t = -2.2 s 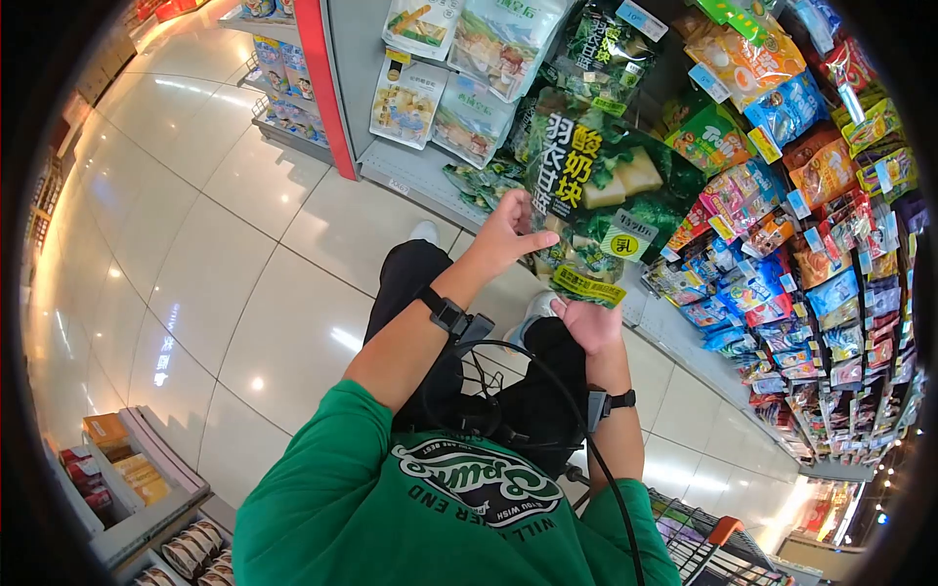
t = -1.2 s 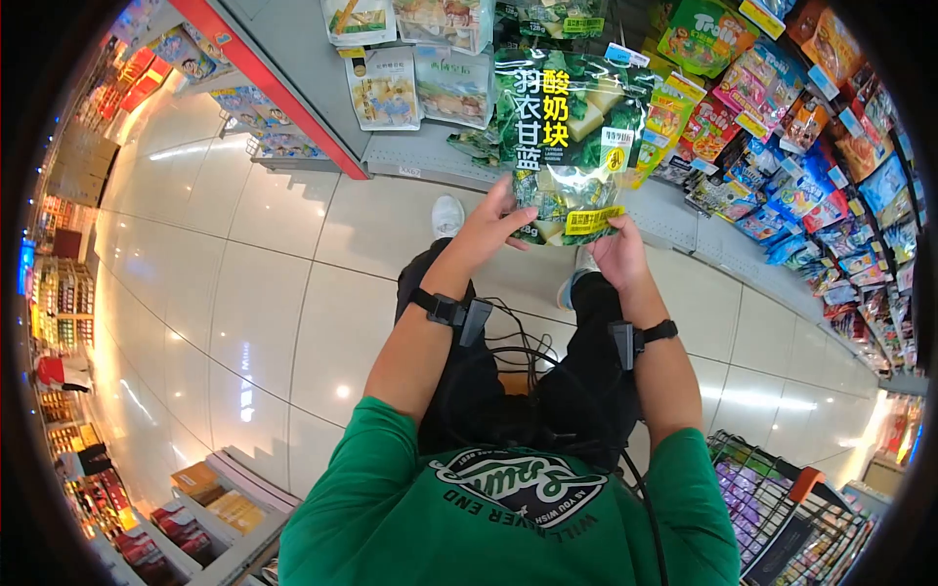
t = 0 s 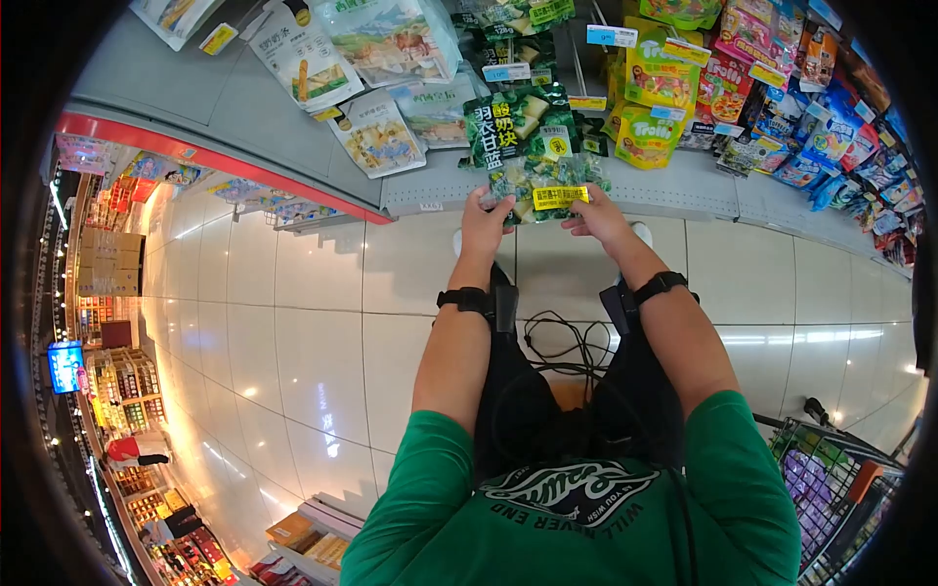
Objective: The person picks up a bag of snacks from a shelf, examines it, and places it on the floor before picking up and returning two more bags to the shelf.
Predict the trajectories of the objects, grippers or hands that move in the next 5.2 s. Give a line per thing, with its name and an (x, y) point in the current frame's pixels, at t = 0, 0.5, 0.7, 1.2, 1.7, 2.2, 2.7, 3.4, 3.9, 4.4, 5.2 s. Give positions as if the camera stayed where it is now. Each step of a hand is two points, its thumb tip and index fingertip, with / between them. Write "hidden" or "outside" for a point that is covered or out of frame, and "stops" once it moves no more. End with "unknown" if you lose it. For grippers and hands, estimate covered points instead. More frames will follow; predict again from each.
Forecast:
green kale yogurt snack bag: (531, 151) (531, 138) (531, 141) (529, 145) (525, 143) (523, 139) (523, 139) (522, 139) (525, 130) (530, 138) (530, 138)
left hand: (513, 198)/(488, 188) (519, 179)/(492, 170) (522, 182)/(496, 173) (521, 187)/(497, 179) (516, 178)/(493, 170) (513, 169)/(488, 165) (514, 170)/(485, 166) (511, 160)/(486, 160) (502, 157)/(485, 156) (530, 172)/(518, 166) (555, 224)/(545, 212)
right hand: (572, 205)/(575, 186) (577, 188)/(579, 171) (581, 190)/(584, 173) (580, 193)/(583, 174) (577, 183)/(580, 165) (578, 173)/(584, 157) (582, 173)/(580, 152) (582, 163)/(578, 146) (579, 156)/(574, 144) (574, 165)/(569, 160) (575, 200)/(567, 196)

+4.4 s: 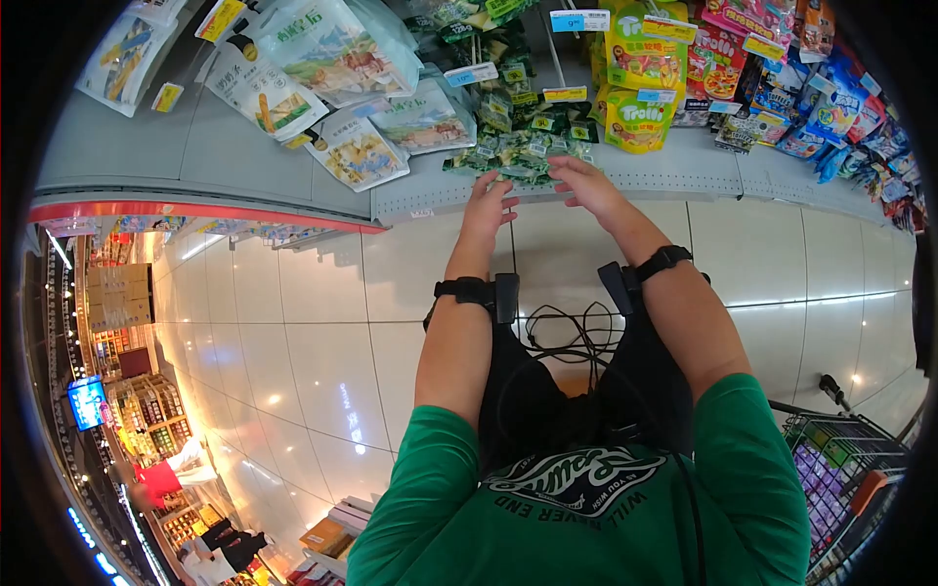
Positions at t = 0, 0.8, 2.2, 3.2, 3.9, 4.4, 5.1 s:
green kale yogurt snack bag: hidden hidden hidden (515, 160) (500, 164) (493, 213) (505, 230)
left hand: (507, 182)/(497, 173) (541, 233)/(530, 219) (471, 218)/(462, 208) (465, 217)/(458, 205) (500, 230)/(494, 230) (549, 269)/(527, 242) (502, 282)/(495, 264)
right hand: (554, 171)/(549, 162) (558, 208)/(551, 201) (504, 138)/(507, 122) (528, 173)/(532, 166) (530, 180)/(528, 163) (603, 224)/(571, 207) (598, 250)/(561, 249)

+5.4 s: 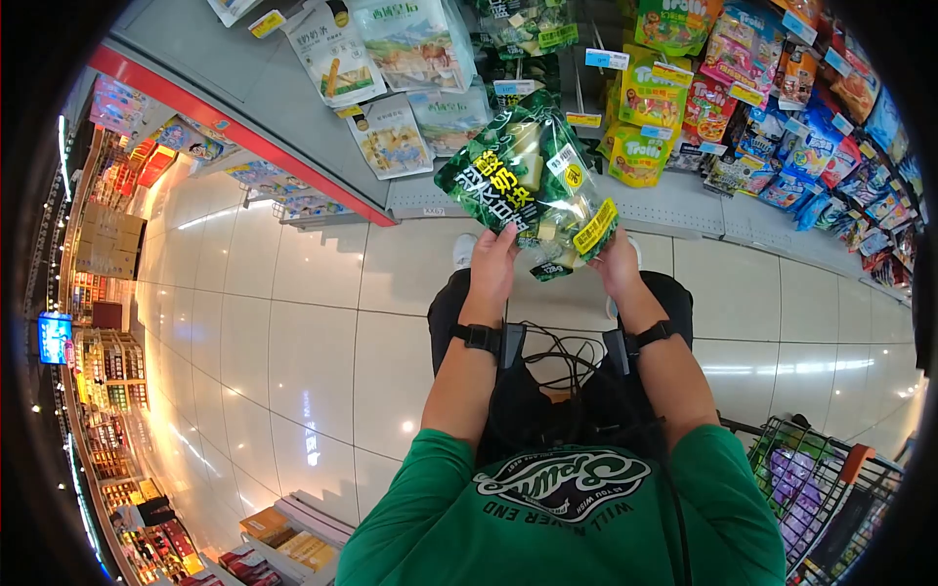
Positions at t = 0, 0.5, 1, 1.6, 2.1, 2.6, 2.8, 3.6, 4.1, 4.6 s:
green kale yogurt snack bag: (528, 183) (526, 187) (541, 181) (528, 156) (531, 146) stops
left hand: (513, 226)/(515, 214) (503, 219)/(505, 210) (531, 231)/(519, 218) (508, 193)/(493, 183) (505, 185)/(491, 177) stops
right hand: (612, 223)/(590, 224) (591, 221)/(586, 225) (602, 222)/(596, 221) (578, 193)/(575, 188) (579, 185)/(578, 179) stops

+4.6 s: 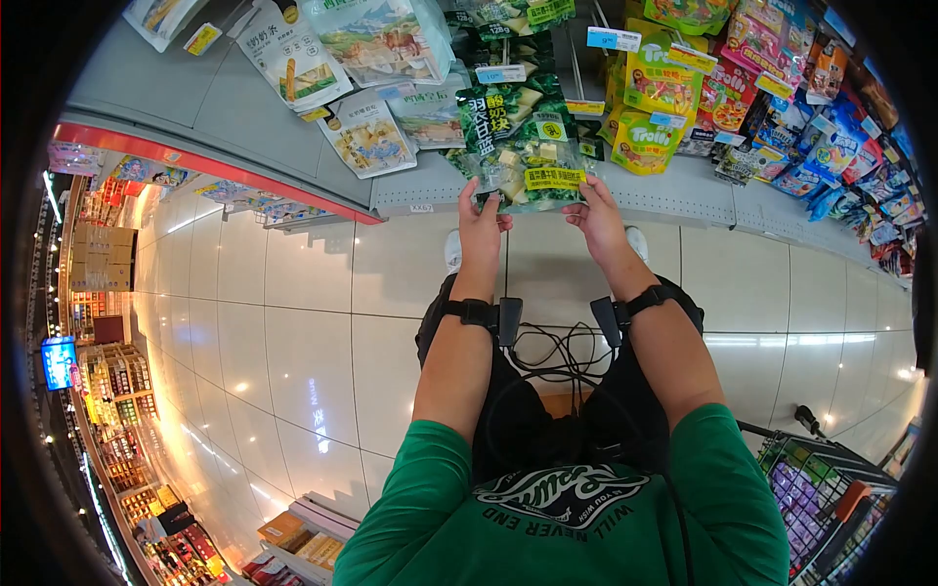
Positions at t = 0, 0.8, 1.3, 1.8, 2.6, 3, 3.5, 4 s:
green kale yogurt snack bag: (520, 142) (522, 137) (522, 136) (522, 132) (522, 136) (522, 140) (522, 135) (520, 122)
left hand: (496, 197)/(477, 182) (495, 186)/(475, 176) (496, 182)/(476, 174) (496, 175)/(475, 169) (497, 184)/(477, 175) (498, 189)/(479, 181) (494, 180)/(475, 171) (499, 163)/(476, 153)
right hand: (583, 185)/(576, 177) (567, 178)/(565, 172) (563, 176)/(561, 173) (561, 170)/(560, 169) (562, 177)/(559, 176) (560, 183)/(559, 183) (554, 179)/(553, 182) (554, 158)/(567, 147)

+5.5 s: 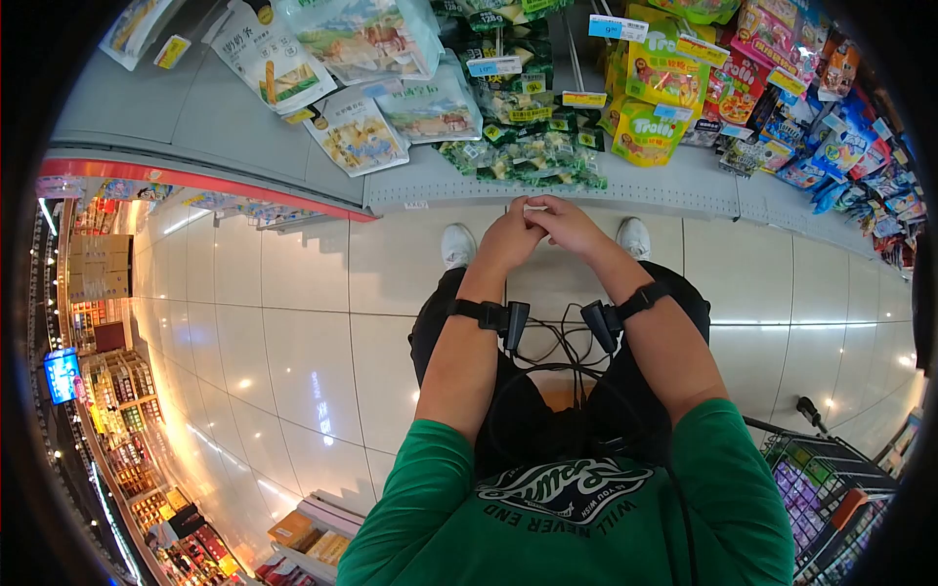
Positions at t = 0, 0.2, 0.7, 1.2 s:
left hand: (542, 227)/(521, 197) (541, 232)/(523, 202) (537, 228)/(520, 199) (533, 205)/(524, 182)
right hand: (528, 212)/(527, 206) (526, 217)/(528, 209) (522, 213)/(525, 205) (526, 196)/(526, 186)

